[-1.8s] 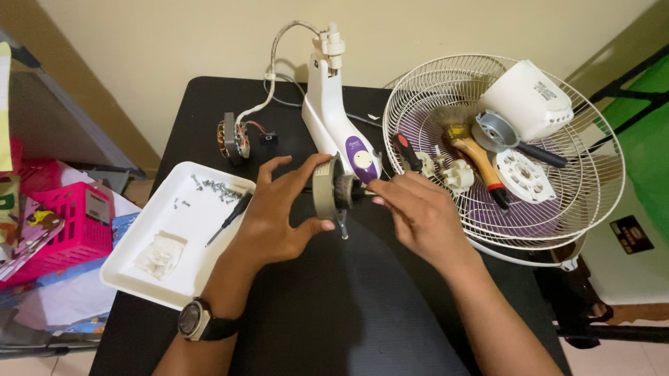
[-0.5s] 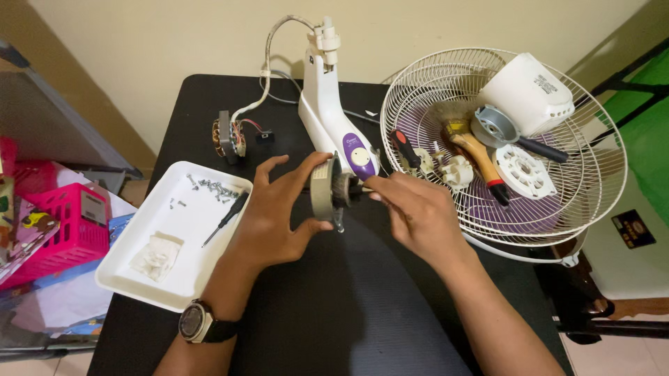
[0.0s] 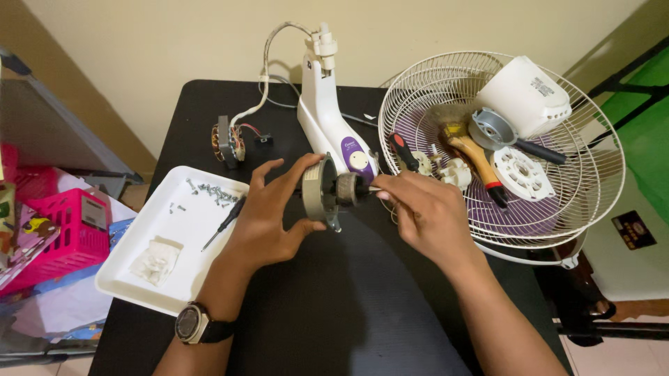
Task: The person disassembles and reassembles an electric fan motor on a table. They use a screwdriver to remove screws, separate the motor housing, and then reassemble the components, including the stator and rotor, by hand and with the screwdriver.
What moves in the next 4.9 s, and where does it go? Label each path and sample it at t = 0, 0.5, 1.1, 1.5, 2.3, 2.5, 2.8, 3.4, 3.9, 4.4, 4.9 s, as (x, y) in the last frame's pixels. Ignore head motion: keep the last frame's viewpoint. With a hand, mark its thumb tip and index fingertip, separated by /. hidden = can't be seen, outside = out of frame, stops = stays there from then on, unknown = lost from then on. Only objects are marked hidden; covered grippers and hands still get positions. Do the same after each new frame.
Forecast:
grey metal motor end housing: (318, 192) (316, 193) (327, 198) (334, 205) (328, 208) (326, 208) (324, 205) (322, 207) (322, 207) (319, 202) (316, 202)
cylindrical rotor with shaft: (349, 189) (348, 193) (350, 194) (353, 197) (341, 202) (343, 200) (342, 199) (337, 201) (337, 201) (338, 197) (342, 194)
left hand: (326, 230)/(318, 157) (329, 233)/(317, 158) (328, 230)/(320, 161) (345, 244)/(330, 166) (339, 233)/(317, 170) (339, 231)/(315, 168) (338, 230)/(314, 166) (336, 231)/(311, 168) (335, 227)/(309, 168) (334, 235)/(308, 159) (334, 237)/(309, 157)
right hand: (386, 193)/(376, 180) (390, 200)/(377, 186) (380, 199)/(373, 188) (391, 199)/(371, 190) (376, 202)/(357, 193) (376, 199)/(360, 191) (382, 203)/(360, 191) (376, 204)/(355, 194) (377, 203)/(355, 195) (376, 203)/(358, 191) (381, 197)/(366, 185)

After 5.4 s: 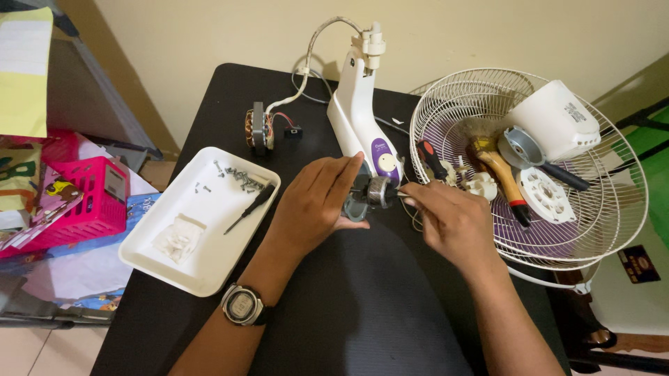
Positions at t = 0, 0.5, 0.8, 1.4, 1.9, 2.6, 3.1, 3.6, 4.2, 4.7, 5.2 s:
grey metal motor end housing: (356, 195) (356, 196) (356, 196) (360, 200) (359, 199) (354, 198) (353, 193) (350, 192) (347, 193) (339, 193) (344, 200)
cylindrical rotor with shaft: (379, 192) (379, 193) (381, 194) (371, 195) (370, 196) (360, 195) (359, 190) (354, 197) (348, 200) (346, 192) (353, 203)
left hand: (364, 229)/(358, 152) (364, 230)/(357, 154) (366, 231)/(361, 152) (368, 228)/(369, 152) (367, 234)/(365, 156) (366, 233)/(350, 162) (364, 230)/(348, 165) (354, 222)/(345, 163) (340, 220)/(343, 166) (300, 185)/(294, 159) (265, 145)/(252, 76)
right hand: (419, 202)/(406, 186) (417, 201)/(405, 187) (412, 200)/(404, 188) (393, 205)/(399, 199) (392, 206)/(394, 194) (377, 201)/(376, 190) (373, 198)/(372, 187) (360, 215)/(361, 196) (355, 226)/(359, 202) (333, 177)/(330, 165) (293, 134)/(292, 119)

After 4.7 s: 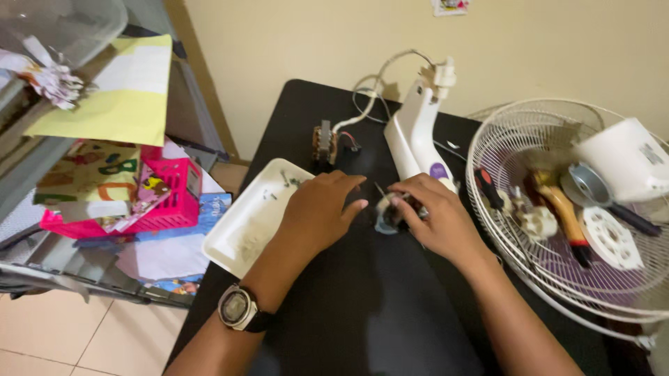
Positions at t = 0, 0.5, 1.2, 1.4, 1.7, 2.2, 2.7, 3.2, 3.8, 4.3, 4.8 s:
cylindrical rotor with shaft: (399, 214) (405, 226) (405, 226) (405, 226) (405, 226) (405, 226) (405, 226) (409, 223) (406, 226) (401, 217) (412, 206)
stator with copper windings and wires: (325, 143) (324, 137) (328, 142) (346, 135) (385, 153) (428, 167) (436, 178) (450, 189) (448, 205) (455, 211) (460, 201)
left hand: (362, 206)/(358, 180) (328, 162)/(326, 98) (334, 161)/(328, 112) (352, 149)/(345, 105) (389, 155)/(385, 126) (434, 174)/(421, 135) (427, 177)/(422, 146) (407, 217)/(403, 189) (403, 211)/(397, 199) (397, 196)/(387, 192) (408, 182)/(399, 192)
right hand: (396, 203)/(394, 190) (358, 155)/(358, 141) (367, 159)/(366, 143) (371, 166)/(372, 119) (399, 184)/(421, 118) (433, 197)/(446, 155) (433, 198)/(447, 158) (457, 206)/(462, 171) (450, 227)/(460, 185) (460, 234)/(467, 198) (461, 231)/(472, 197)

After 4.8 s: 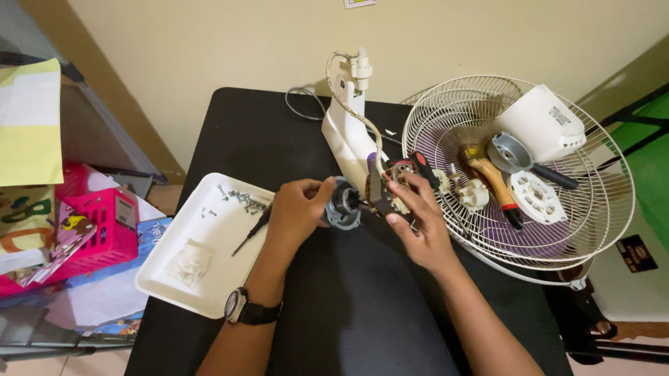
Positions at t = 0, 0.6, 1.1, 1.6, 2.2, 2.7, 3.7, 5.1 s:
stator with copper windings and wires: (385, 189) (368, 193) (361, 196) (363, 196) (364, 197) (361, 200) (361, 202) (361, 207)
left hand: (333, 180)/(331, 190) (335, 177)/(332, 190) (339, 184)/(328, 174) (350, 231)/(332, 178) (348, 229)/(332, 179) (349, 233)/(334, 178) stops
right hand: (388, 218)/(391, 184) (373, 219)/(372, 191) (365, 220)/(365, 192) (364, 220)/(364, 189) (365, 227)/(381, 167) (366, 228)/(380, 179) (368, 232)/(377, 187) (366, 239)/(386, 190)

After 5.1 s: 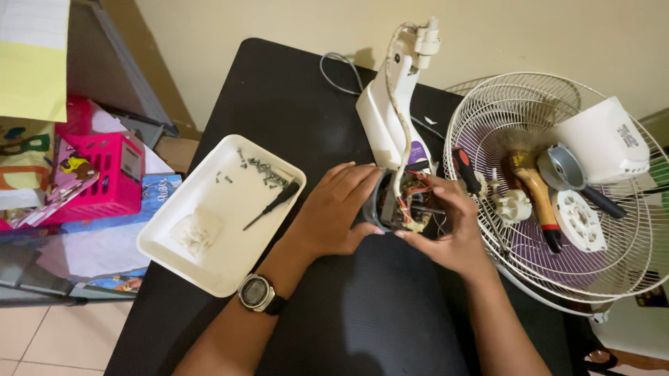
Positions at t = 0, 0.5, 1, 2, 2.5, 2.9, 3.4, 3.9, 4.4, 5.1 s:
grey metal motor end housing: (376, 201) (376, 199) (377, 201) (373, 202) (375, 202) (386, 195) (382, 195) (385, 192) (383, 192) (390, 195)
stator with copper windings and wires: (402, 202) (401, 200) (403, 201) (398, 200) (401, 202) (419, 188) (407, 196) (415, 191) (409, 193) (416, 190)
left hand: (383, 234)/(380, 171) (384, 235)/(380, 171) (385, 232)/(382, 170) (385, 232)/(378, 170) (386, 235)/(382, 171) (399, 229)/(383, 162) (394, 231)/(385, 165) (396, 238)/(385, 159) (396, 239)/(386, 156) (398, 234)/(381, 159)
right hand: (399, 237)/(438, 189) (400, 236)/(433, 188) (400, 234)/(437, 184) (394, 235)/(433, 174) (397, 235)/(442, 183) (418, 217)/(464, 164) (404, 230)/(454, 170) (412, 220)/(461, 168) (408, 223)/(458, 169) (415, 216)/(462, 163)

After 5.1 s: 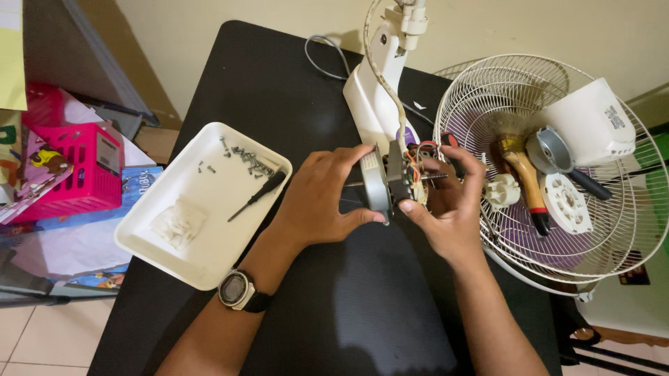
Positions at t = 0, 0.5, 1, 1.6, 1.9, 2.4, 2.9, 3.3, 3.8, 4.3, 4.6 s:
grey metal motor end housing: (374, 184) (372, 185) (371, 185) (375, 190) (373, 189) (378, 191) (384, 189) (381, 189) (385, 189) (387, 193) (393, 195)
cylindrical rotor with shaft: (395, 180) (394, 182) (394, 186) (395, 192) (393, 191) (399, 192) (405, 191) (410, 191) (414, 191) (413, 193) (420, 194)
stator with copper windings and wires: (401, 178) (399, 180) (401, 184) (400, 189) (398, 188) (405, 188) (411, 186) (422, 186) (425, 185) (419, 189) (424, 192)
left hand: (384, 224)/(364, 146) (382, 227)/(367, 148) (379, 232)/(372, 149) (380, 236)/(377, 154) (382, 232)/(376, 154) (384, 230)/(383, 153) (387, 229)/(383, 151) (386, 229)/(379, 152) (386, 228)/(385, 151) (386, 228)/(390, 153) (388, 231)/(397, 159)
right hand: (401, 204)/(449, 148) (395, 207)/(443, 151) (399, 220)/(453, 164) (394, 235)/(450, 179) (394, 234)/(444, 182) (399, 226)/(457, 177) (406, 226)/(466, 176) (422, 226)/(484, 180) (425, 226)/(490, 180) (414, 230)/(476, 182) (418, 235)/(479, 183)

